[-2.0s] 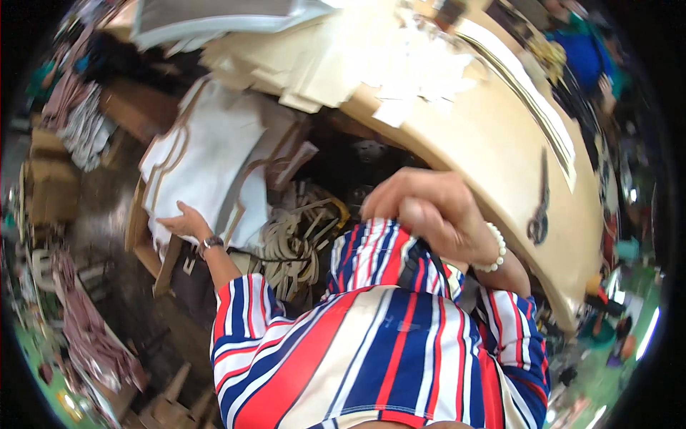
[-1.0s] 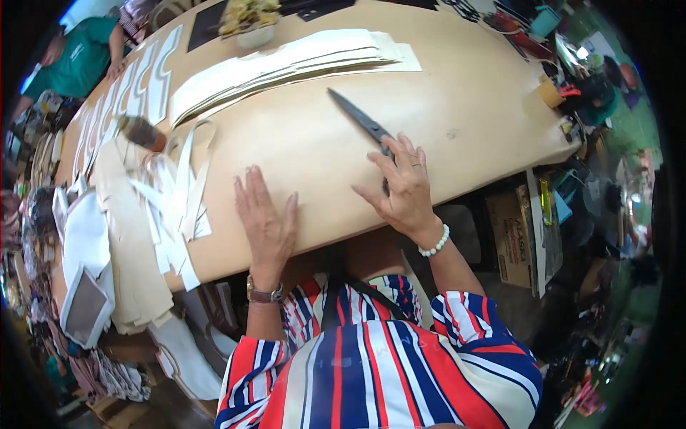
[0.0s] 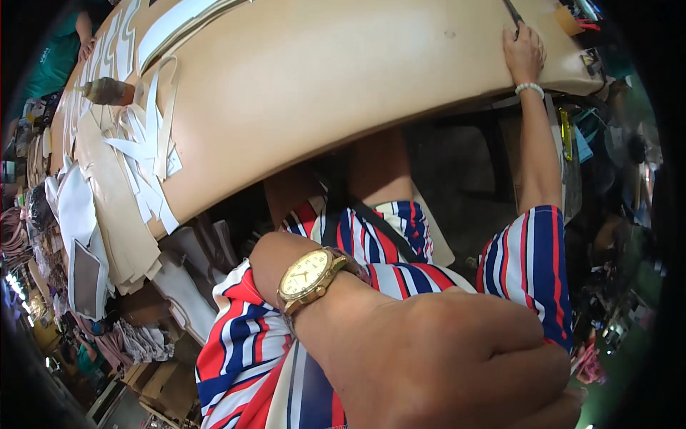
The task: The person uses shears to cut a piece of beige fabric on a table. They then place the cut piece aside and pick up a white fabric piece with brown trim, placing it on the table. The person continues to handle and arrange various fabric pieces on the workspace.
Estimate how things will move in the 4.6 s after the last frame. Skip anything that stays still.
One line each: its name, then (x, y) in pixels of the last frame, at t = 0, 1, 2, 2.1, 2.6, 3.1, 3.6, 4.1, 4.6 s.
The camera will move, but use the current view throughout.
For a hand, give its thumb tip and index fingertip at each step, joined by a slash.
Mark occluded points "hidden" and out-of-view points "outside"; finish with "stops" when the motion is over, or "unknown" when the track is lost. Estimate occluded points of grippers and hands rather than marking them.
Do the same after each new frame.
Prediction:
bunch of white and beige scrap strips: (147, 145) (147, 145) (147, 145) (147, 145) (147, 145) (147, 145) (147, 145) (147, 145) (146, 159)
left hand: (502, 392)/(473, 381) (332, 28)/(315, 11) (361, 48)/(336, 15) (352, 60)/(329, 25) (354, 74)/(328, 31) (355, 76)/(329, 33) (353, 77)/(329, 32) (348, 67)/(327, 30) (173, 93)/(128, 122)
right hand: (507, 28)/(518, 22) (503, 28)/(519, 27) (502, 31)/(529, 30) (501, 33)/(526, 31) (512, 51)/(528, 44) (514, 52)/(529, 45) (512, 53)/(528, 46) (513, 51)/(526, 44) (527, 26)/(535, 23)

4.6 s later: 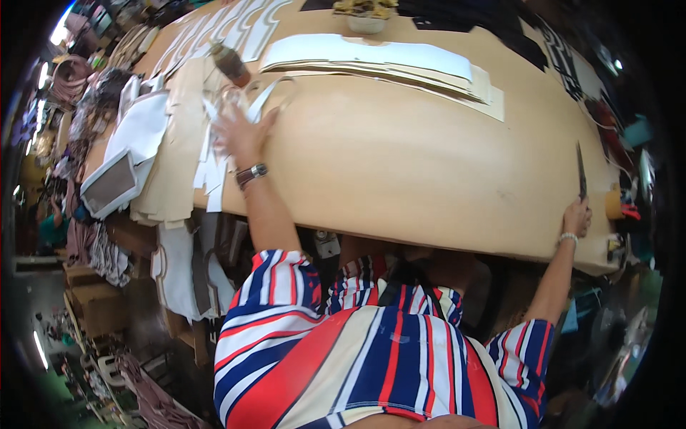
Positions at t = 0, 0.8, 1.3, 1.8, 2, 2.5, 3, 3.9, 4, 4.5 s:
large dark metal shears: (583, 187) (527, 205) (557, 172) (554, 184) stops
bunch of white and beige scrap strips: (230, 139) (250, 142) (250, 142) (341, 189) (337, 189) (387, 148) (466, 157) (606, 212) stops
pointed white scrap: hidden hidden hidden (310, 135) (312, 148) (351, 136) (394, 125) (377, 125) (390, 127) (409, 126)
left hand: (282, 106)/(234, 97) (290, 130)/(256, 105) (255, 118)/(236, 100) (348, 182)/(342, 151) (227, 152)/(214, 143) (246, 140)/(246, 137) (418, 148)/(420, 144) (383, 136)/(382, 123) (399, 138)/(402, 122) (399, 134)/(407, 119)
right hand: (579, 201)/(587, 200) (530, 233)/(539, 221) (539, 184)/(559, 175) (372, 203)/(365, 150) (379, 199)/(368, 172) (419, 167)/(417, 142) (468, 155)/(471, 142) (571, 168)/(592, 162) (520, 159)/(540, 141) (455, 168)/(468, 144)

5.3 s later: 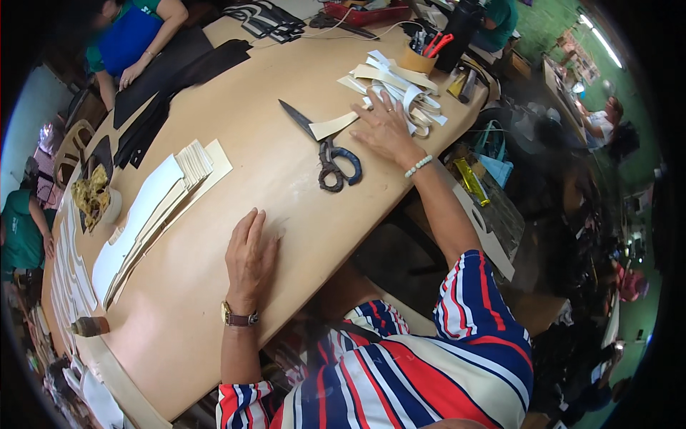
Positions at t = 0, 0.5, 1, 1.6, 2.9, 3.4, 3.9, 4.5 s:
large dark metal shears: (324, 147) (324, 147) (302, 125) (310, 131) (306, 129) (317, 143) stops
left hand: (270, 239)/(263, 214) (273, 242)/(266, 225) (276, 245)/(268, 232) (280, 243)/(271, 237) (278, 236)/(273, 238) (277, 229)/(272, 230) (277, 230)/(273, 232) (275, 228)/(272, 225)
right hand: (357, 130)/(358, 105) (334, 91)/(337, 78) (302, 149)/(299, 123) (321, 132)/(307, 110) (315, 128)/(307, 109) (324, 173)/(336, 142) stops

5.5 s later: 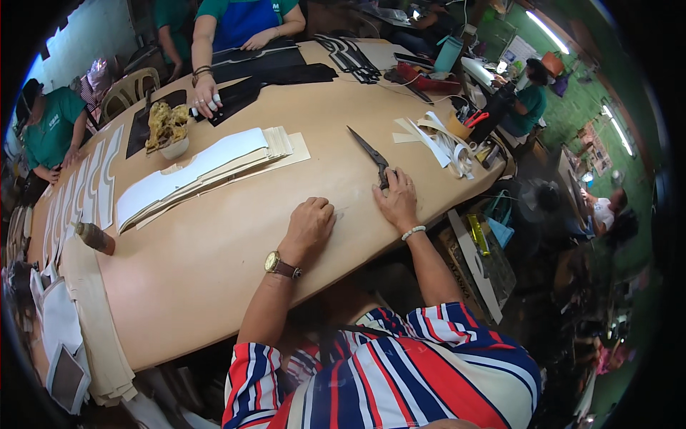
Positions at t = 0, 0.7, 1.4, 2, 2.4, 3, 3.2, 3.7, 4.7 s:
large dark metal shears: (382, 164) (381, 164) (381, 163) (381, 163) (381, 163) (406, 154) (413, 138) (421, 147) (435, 159)
left hand: (332, 216)/(329, 214) (330, 217)/(328, 213) (330, 217)/(329, 211) (331, 218)/(329, 214) (331, 216)/(328, 214) (327, 218)/(327, 211) (326, 218)/(327, 211) (325, 220)/(327, 213) (319, 211)/(318, 202)

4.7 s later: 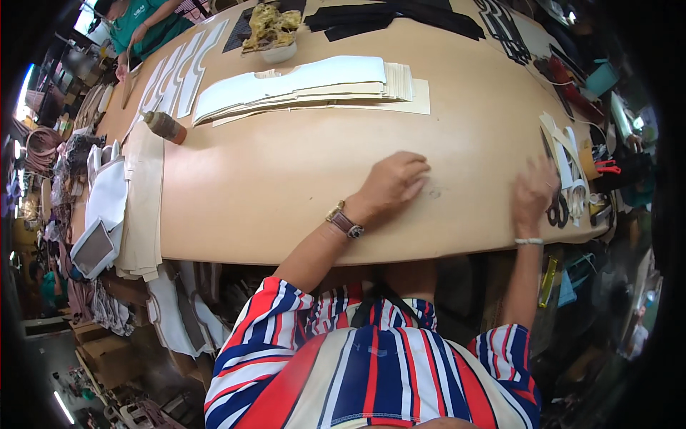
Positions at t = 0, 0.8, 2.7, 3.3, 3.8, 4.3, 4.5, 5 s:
long white notched pattern piece: (289, 82) (303, 78) (380, 92) (379, 94) (392, 206) (393, 204) (398, 203) (407, 197)
left hand: (418, 176)/(421, 165) (303, 102)/(294, 75) (344, 106)/(355, 92) (325, 107)/(345, 91) (358, 233)/(360, 206) (354, 225)/(355, 200) (376, 230)/(375, 200) (374, 226)/(378, 206)
right hand: (523, 170)/(529, 157) (324, 109)/(332, 74) (452, 107)/(452, 94) (458, 116)/(455, 102) (469, 221)/(470, 204) (418, 259)/(423, 250) (465, 273)/(470, 276) (528, 299)/(535, 302)

